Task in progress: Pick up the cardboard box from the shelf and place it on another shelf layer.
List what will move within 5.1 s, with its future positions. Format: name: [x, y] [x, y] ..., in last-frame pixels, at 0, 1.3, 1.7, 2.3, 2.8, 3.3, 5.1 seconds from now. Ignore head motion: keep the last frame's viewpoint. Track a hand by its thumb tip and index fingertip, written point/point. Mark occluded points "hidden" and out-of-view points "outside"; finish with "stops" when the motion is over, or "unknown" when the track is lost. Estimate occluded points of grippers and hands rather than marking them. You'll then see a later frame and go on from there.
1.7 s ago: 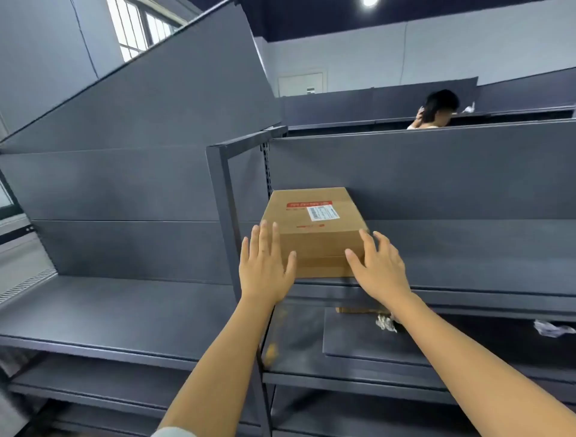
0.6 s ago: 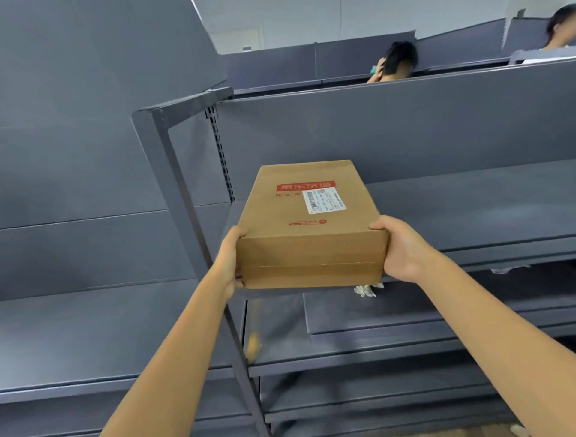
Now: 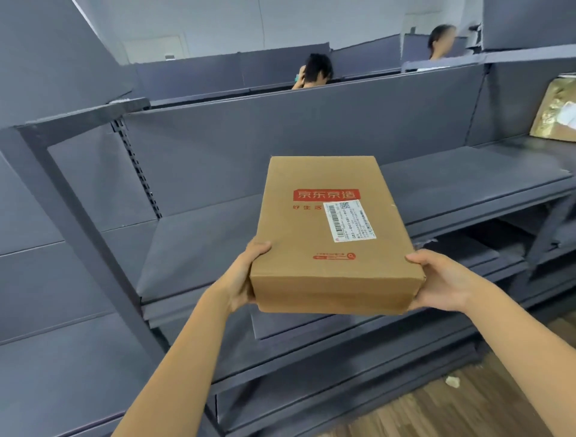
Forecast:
flat cardboard box with red logo: [333, 234] outside outside outside outside outside outside
left hand: [272, 241]/[275, 242] [514, 352]/[500, 365] [523, 320]/[525, 334] outside outside outside outside
right hand: [399, 263]/[380, 256] outside outside outside outside outside outside

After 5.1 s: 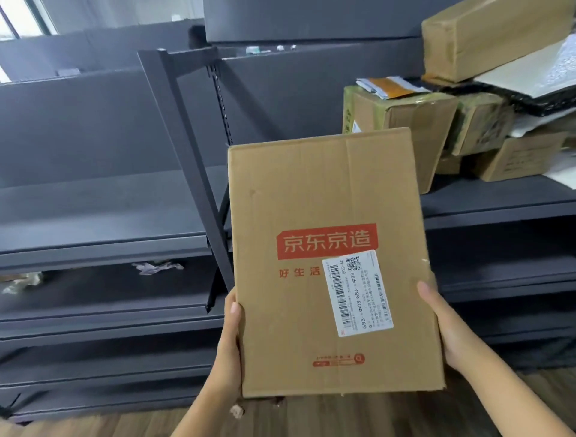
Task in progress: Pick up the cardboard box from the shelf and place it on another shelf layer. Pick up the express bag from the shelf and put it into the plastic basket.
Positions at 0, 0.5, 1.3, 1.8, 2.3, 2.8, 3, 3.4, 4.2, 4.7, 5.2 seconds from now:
flat cardboard box with red logo: [333, 266] [311, 188] [309, 124] [303, 162] [304, 163] [307, 173] stops
small white express bag with orange tape: [392, 86] [392, 86] [392, 86] [392, 86] [392, 86] [381, 84] [378, 86] [347, 57] [309, 139] [312, 119] [344, 123]
left hand: [244, 302]/[257, 285] [230, 214]/[260, 222] [238, 167]/[258, 167] [253, 159]/[257, 149] [257, 162]/[257, 151] [297, 132]/[299, 126] [305, 145]/[311, 139] [299, 115]/[299, 111] [296, 112]/[300, 111] [291, 136]/[302, 128] [326, 116]/[329, 133]
right hand: [416, 296]/[391, 272] [384, 189]/[365, 196] [363, 121]/[349, 128] [346, 148]/[337, 153] [342, 148]/[334, 149] [378, 96]/[393, 83] [392, 91]/[398, 88] [380, 54]/[373, 57] [321, 110]/[316, 101] [325, 106]/[317, 86] [355, 127]/[348, 103]

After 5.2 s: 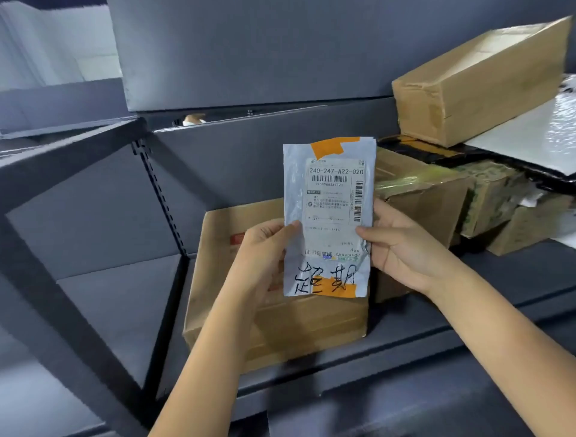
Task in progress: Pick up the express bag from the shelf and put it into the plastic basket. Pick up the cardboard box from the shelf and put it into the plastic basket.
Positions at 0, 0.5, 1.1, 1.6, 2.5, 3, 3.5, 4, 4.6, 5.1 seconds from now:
small white express bag with orange tape: [328, 217] [548, 308] outside outside outside outside outside outside hidden hidden
left hand: [304, 219]/[310, 238] [497, 298]/[513, 312] outside outside outside outside outside outside outside/[554, 212] [432, 173]/[434, 161]
right hand: [349, 230]/[334, 197] outside/[572, 289] outside outside outside outside outside outside outside/[570, 205] [466, 166]/[444, 168]

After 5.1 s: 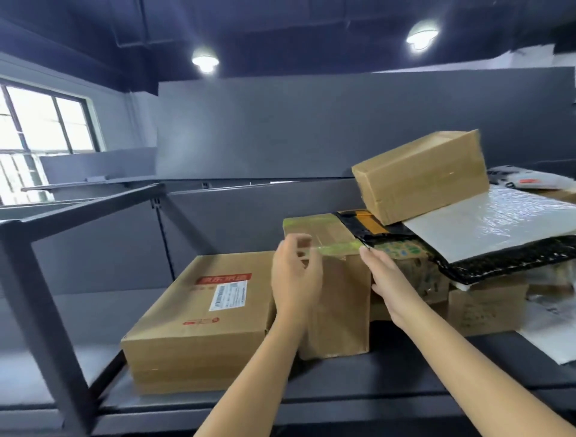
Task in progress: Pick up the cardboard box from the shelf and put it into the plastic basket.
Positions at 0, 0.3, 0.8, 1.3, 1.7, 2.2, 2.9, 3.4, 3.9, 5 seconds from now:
cardboard box with yellow tape and handwriting: [329, 287] [322, 285] [311, 279] [278, 238] [250, 201] [332, 181] [320, 191] [309, 198] [319, 186] [314, 176]
left hand: [311, 247]/[314, 238] [296, 248]/[297, 267] [283, 279]/[293, 282] [220, 311]/[250, 290] [223, 299]/[246, 259] [303, 256]/[302, 219] [318, 267]/[250, 217] [317, 274]/[241, 212] [255, 233]/[260, 215] [233, 205]/[263, 210]
right hand: [360, 244]/[363, 243] [349, 242]/[368, 243] [343, 267]/[353, 252] [241, 310]/[257, 259] [276, 272]/[296, 225] [402, 250]/[405, 215] [404, 236]/[407, 215] [336, 271]/[373, 209] [372, 257]/[392, 201] [391, 97]/[419, 59]

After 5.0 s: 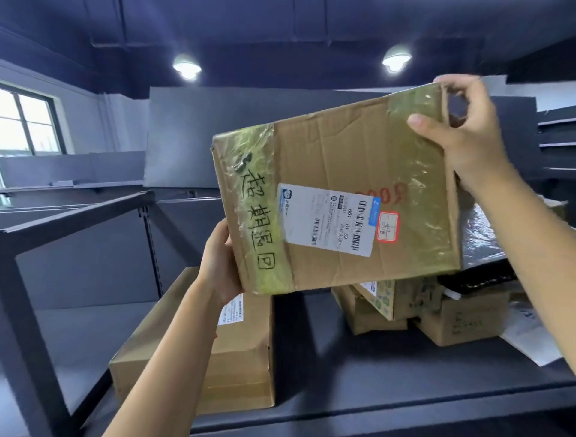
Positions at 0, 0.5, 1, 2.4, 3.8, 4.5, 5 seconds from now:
cardboard box with yellow tape and handwriting: [337, 191] [312, 180] [323, 191] [319, 171] [300, 178] [311, 199] [314, 212]
left hand: [242, 216]/[273, 222] [215, 214]/[252, 212] [245, 233]/[268, 225] [290, 256]/[295, 237] [262, 216]/[261, 209] [253, 220]/[266, 226] [250, 229]/[269, 224]
right hand: [407, 118]/[433, 85] [349, 87]/[362, 61] [333, 98]/[340, 70] [382, 213]/[344, 202] [344, 174]/[344, 158] [371, 196]/[366, 182] [375, 214]/[369, 197]

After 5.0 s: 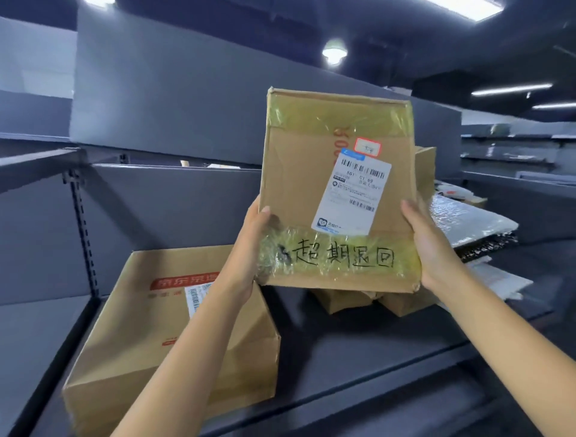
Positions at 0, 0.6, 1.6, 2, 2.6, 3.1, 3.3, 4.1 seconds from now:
cardboard box with yellow tape and handwriting: [339, 192] [362, 217] outside outside outside outside outside outside
left hand: [269, 207]/[281, 203] [300, 238]/[313, 251] outside outside outside outside outside outside
right hand: [399, 198]/[395, 181] [439, 227]/[440, 207] unknown

